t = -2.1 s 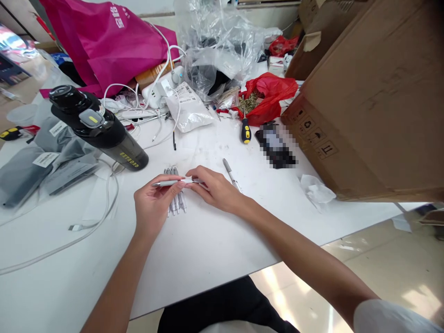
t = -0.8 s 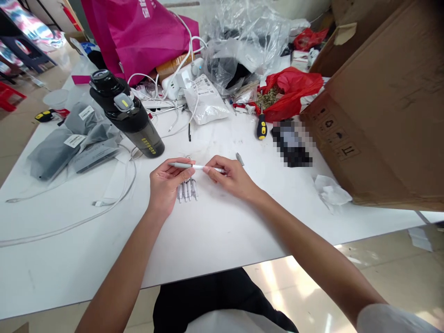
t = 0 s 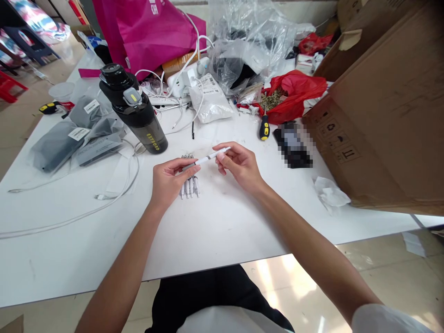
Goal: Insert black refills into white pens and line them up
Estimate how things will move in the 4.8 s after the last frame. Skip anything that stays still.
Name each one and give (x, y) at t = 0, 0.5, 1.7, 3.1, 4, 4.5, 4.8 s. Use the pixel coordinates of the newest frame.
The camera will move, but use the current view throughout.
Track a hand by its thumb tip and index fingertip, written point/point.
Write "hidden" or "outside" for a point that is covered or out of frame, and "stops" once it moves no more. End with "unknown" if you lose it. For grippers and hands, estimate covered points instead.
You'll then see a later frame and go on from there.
white pen with grey grip: (205, 159) (214, 162) (261, 153) (201, 178) stops
white pen with grey grip: (248, 165) (248, 165) (248, 165) (248, 165) (241, 151) (202, 163) (206, 166)
left hand: (202, 166)/(197, 160) (210, 171)/(206, 167) (168, 143)/(176, 158) (201, 169)/(202, 159) (203, 174)/(202, 164) (191, 160)/(195, 158) (194, 164)/(197, 163)
right hand: (217, 155)/(215, 152) (217, 157)/(222, 153) (279, 125)/(274, 147) (202, 184)/(208, 173) (241, 159)/(250, 160) (210, 167)/(206, 167) (211, 170)/(210, 171)

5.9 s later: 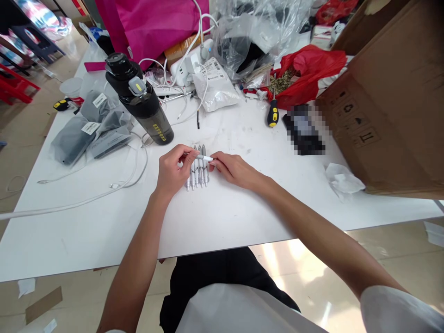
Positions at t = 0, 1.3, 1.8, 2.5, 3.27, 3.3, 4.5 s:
white pen with grey grip: (207, 158) (213, 157) (208, 153) (211, 142) (211, 140) (211, 140) (213, 158)
left hand: (199, 150)/(195, 159) (210, 159)/(211, 157) (205, 156)/(206, 159) (195, 148)/(196, 146) (192, 147)/(194, 144) (192, 147)/(194, 144) (212, 161)/(211, 156)
right hand: (212, 162)/(211, 166) (216, 159)/(212, 158) (220, 153)/(215, 151) (231, 142)/(226, 143) (233, 140)/(227, 141) (233, 140)/(227, 141) (215, 160)/(212, 160)

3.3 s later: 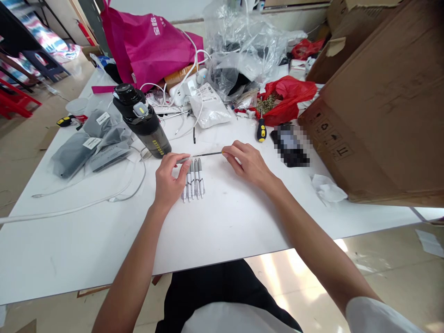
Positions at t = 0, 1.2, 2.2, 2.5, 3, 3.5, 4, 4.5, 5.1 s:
white pen with grey grip: (206, 154) (208, 171) stops
left hand: (189, 161)/(191, 158) (208, 174)/(206, 169) stops
right hand: (226, 154)/(221, 155) (211, 173)/(207, 172) (213, 172)/(206, 170) (213, 171)/(208, 168) (213, 172)/(210, 173) stops

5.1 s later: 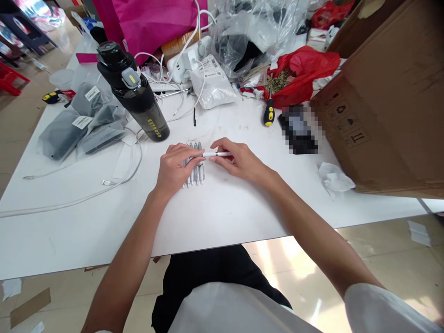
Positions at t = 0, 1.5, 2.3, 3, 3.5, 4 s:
white pen with grey grip: (210, 154) (253, 140) (262, 131) (223, 149) (206, 166) (205, 169)
left hand: (205, 157)/(207, 154) (200, 160)/(203, 143) (196, 159)/(200, 153) (197, 158)/(201, 148) (197, 157)/(201, 145) (201, 158)/(204, 148)
right hand: (210, 158)/(212, 155) (271, 98)/(254, 125) (291, 105)/(275, 132) (216, 149)/(209, 146) (200, 186)/(194, 164) (202, 188)/(198, 159)

